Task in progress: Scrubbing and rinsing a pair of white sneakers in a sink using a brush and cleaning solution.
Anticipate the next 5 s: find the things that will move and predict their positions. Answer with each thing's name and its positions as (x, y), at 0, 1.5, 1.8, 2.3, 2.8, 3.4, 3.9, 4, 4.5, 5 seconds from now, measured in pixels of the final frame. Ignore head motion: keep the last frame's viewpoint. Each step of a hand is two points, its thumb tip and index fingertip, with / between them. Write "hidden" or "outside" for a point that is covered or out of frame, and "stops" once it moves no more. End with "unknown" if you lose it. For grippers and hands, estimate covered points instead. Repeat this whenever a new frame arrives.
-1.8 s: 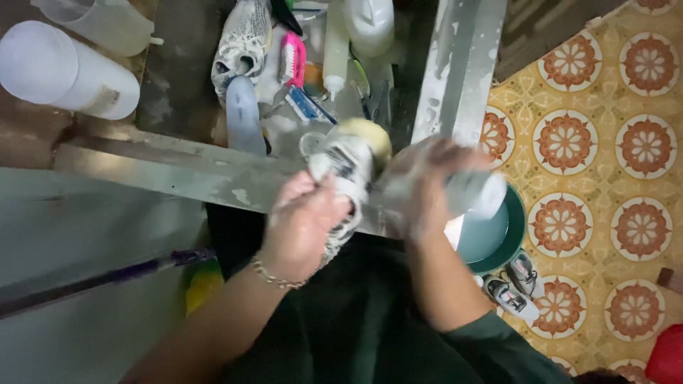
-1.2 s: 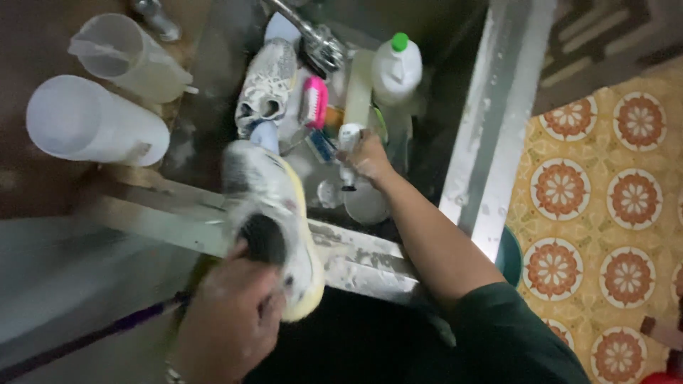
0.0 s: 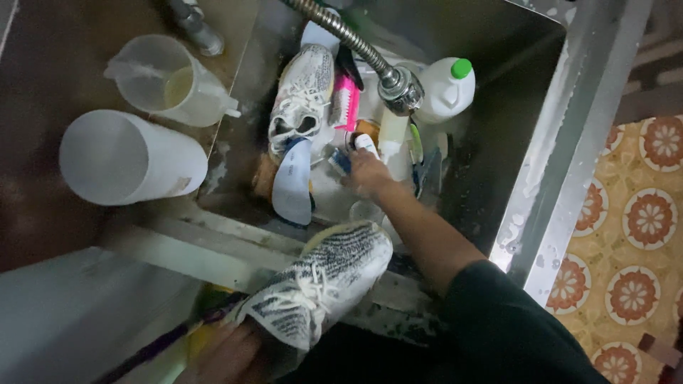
white zebra-striped knit sneaker: hidden (373, 286) (401, 278) (405, 278) (388, 271) (362, 306) (359, 321) (360, 326) (375, 349) (364, 315)
blue scrub brush: (341, 162) (424, 281) (457, 321) (459, 331) (446, 342) (477, 328) (492, 322) (434, 370) (445, 359) (474, 344)
right hand: (356, 159)/(362, 155) (442, 281)/(431, 256) (463, 305)/(461, 309) (464, 315)/(461, 318) (445, 323)/(448, 330) (482, 310)/(480, 321) (493, 308)/(485, 317) (470, 334)/(463, 339) (470, 331)/(465, 337) (485, 328)/(480, 330)

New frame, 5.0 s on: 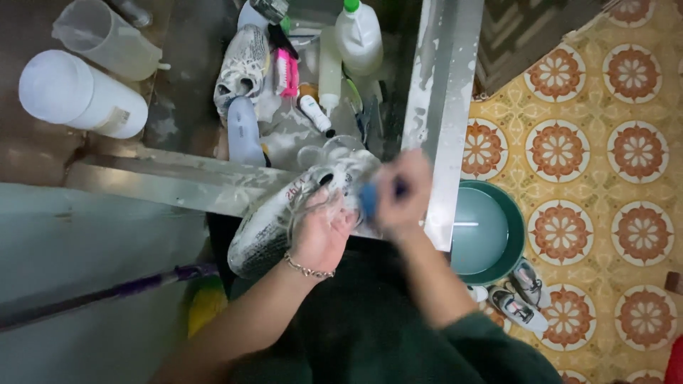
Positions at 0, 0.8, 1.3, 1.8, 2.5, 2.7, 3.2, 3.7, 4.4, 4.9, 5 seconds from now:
white zebra-striped knit sneaker: (293, 210) (288, 197) (285, 171) (272, 199) (321, 217) (316, 232) (322, 232) (329, 228) (317, 246) (320, 238) (311, 246)
blue scrub brush: (374, 197) (386, 146) hidden hidden (367, 153) (325, 202) (338, 196) (387, 157) (343, 205) (369, 182) (342, 219)
left hand: (340, 192)/(335, 191) (299, 189)/(289, 177) (308, 203)/(302, 176) (286, 173)/(286, 143) (312, 165)/(327, 145) (312, 163)/(331, 146) (295, 151)/(315, 142) (305, 159)/(333, 152) (282, 173)/(337, 171) (286, 178)/(343, 168) (284, 178)/(341, 166)
right hand: (374, 176)/(382, 189) (388, 124)/(392, 146) (351, 177)/(356, 175) (341, 159)/(344, 157) (359, 142)/(369, 152) (318, 179)/(331, 185) (348, 166)/(356, 177) (378, 143)/(385, 156) (350, 168)/(360, 183) (371, 161)/(380, 174) (346, 181)/(355, 194)

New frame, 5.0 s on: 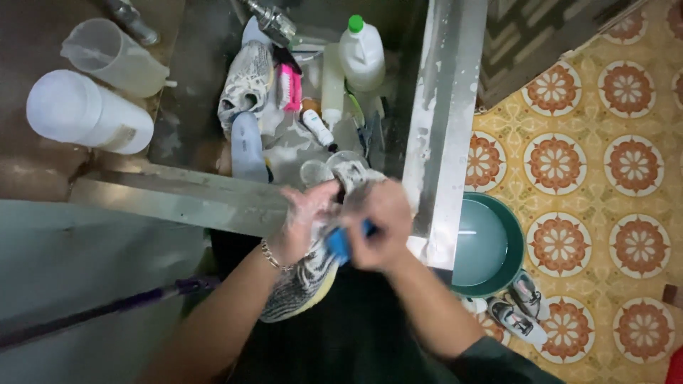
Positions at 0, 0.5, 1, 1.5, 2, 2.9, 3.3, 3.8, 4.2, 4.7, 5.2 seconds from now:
white zebra-striped knit sneaker: (313, 261) (310, 264) (325, 200) (298, 187) (286, 181) (304, 170) (295, 168) (289, 180) (292, 175) (297, 210) (292, 246)
blue scrub brush: (346, 238) (338, 234) (406, 146) hidden hidden (349, 201) (340, 221) (358, 203) (342, 237) (367, 135) (383, 137)
left hand: (287, 193)/(343, 181) (303, 207)/(341, 179) (349, 248)/(325, 201) (281, 268)/(289, 230) (304, 242)/(310, 223) (323, 224)/(327, 215) (314, 231)/(324, 217) (329, 228)/(340, 209) (326, 232)/(335, 214) (231, 267)/(250, 244) (291, 249)/(269, 248)
right hand: (350, 200)/(359, 212) (352, 191)/(364, 207) (407, 122)/(410, 138) (332, 147)/(335, 153) (344, 168)/(350, 163) (341, 182)/(352, 193) (343, 187)/(354, 201) (356, 184)/(366, 199) (338, 205)/(353, 219) (357, 146)/(372, 131) (342, 177)/(345, 174)

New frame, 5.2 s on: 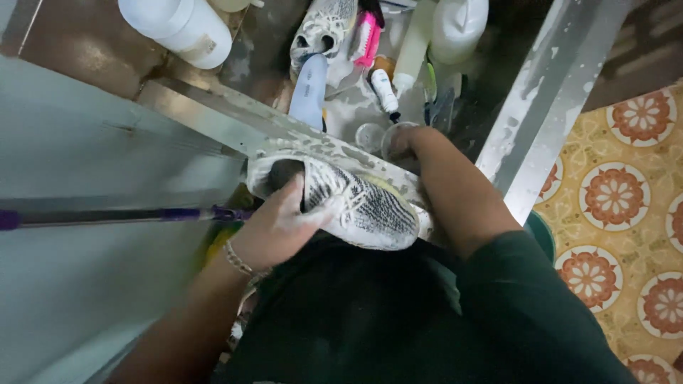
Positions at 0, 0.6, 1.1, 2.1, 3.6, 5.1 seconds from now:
white zebra-striped knit sneaker: (339, 203) (382, 160) (391, 151) (392, 158) (394, 155) (389, 167)
blue scrub brush: (460, 116) (499, 127) (400, 171) (451, 124) (450, 158) (435, 152)
left hand: (338, 206)/(316, 199) (331, 156)/(345, 169) (383, 140)/(389, 151) (360, 124)/(386, 117) (366, 113)/(394, 111) (333, 138)/(399, 135)
right hand: (390, 148)/(393, 146) (502, 136)/(499, 88) (416, 144)/(430, 154) (451, 103)/(460, 121) (447, 140)/(457, 152) (445, 129)/(445, 150)

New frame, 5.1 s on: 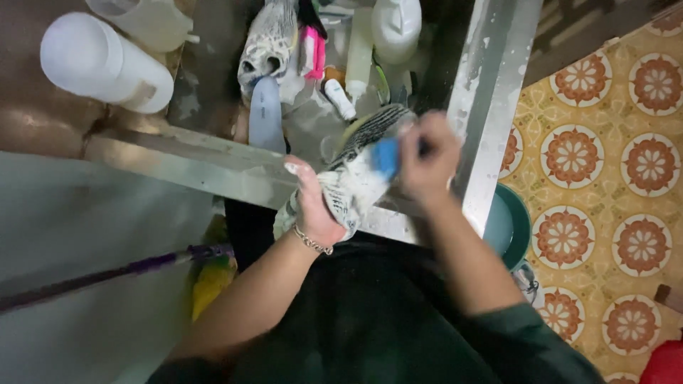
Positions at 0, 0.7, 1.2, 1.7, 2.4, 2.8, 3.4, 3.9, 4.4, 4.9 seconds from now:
white zebra-striped knit sneaker: (352, 176) (350, 172) (353, 179) (352, 182) (374, 157) (374, 160) (370, 151) (367, 153) (364, 156) (365, 158)
blue scrub brush: (391, 156) (385, 201) (420, 175) (423, 173) (369, 226) (404, 178) (377, 206) (398, 183) (405, 182) (389, 198)
left hand: (291, 159)/(356, 142) (348, 200)/(338, 205) (375, 214)/(376, 210) (379, 238)/(401, 247) (363, 269)/(381, 250) (333, 237)/(373, 215) (290, 174)/(358, 154) (289, 187)/(364, 155) (281, 186)/(361, 157) (280, 176)/(359, 165)
right hand: (396, 133)/(400, 152) (407, 146)/(409, 169) (430, 151)/(432, 171) (427, 145)/(428, 166) (392, 179)/(401, 205) (408, 153)/(416, 174) (401, 165)/(407, 183) (402, 160)/(407, 175) (401, 163)/(409, 180) (387, 175)/(395, 188)

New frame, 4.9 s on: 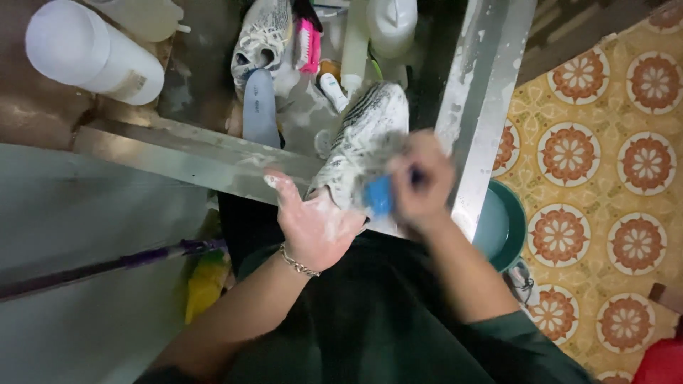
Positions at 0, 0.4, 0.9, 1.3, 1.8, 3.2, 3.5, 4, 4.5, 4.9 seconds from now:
white zebra-striped knit sneaker: (361, 151) (363, 152) (365, 153) (371, 150) (345, 167) (363, 57) (348, 68) (328, 82) (331, 52) (345, 23)
blue scrub brush: (384, 192) (389, 176) (394, 176) (362, 218) (468, 123) hidden hidden hidden hidden hidden
left hand: (274, 169)/(354, 158) (306, 170)/(371, 158) (331, 181)/(376, 163) (350, 188)/(379, 163) (351, 202)/(327, 176) outside outside (294, 118)/(295, 129) (309, 85)/(312, 88) (323, 62)/(324, 51)
right hand: (383, 169)/(391, 182) (395, 137)/(400, 154) (401, 141)/(412, 157) (363, 182)/(372, 193) (476, 121)/(465, 104) (374, 38)/(383, 38) (355, 52)/(356, 54) (340, 33)/(334, 46) (355, 14)/(344, 22) outside

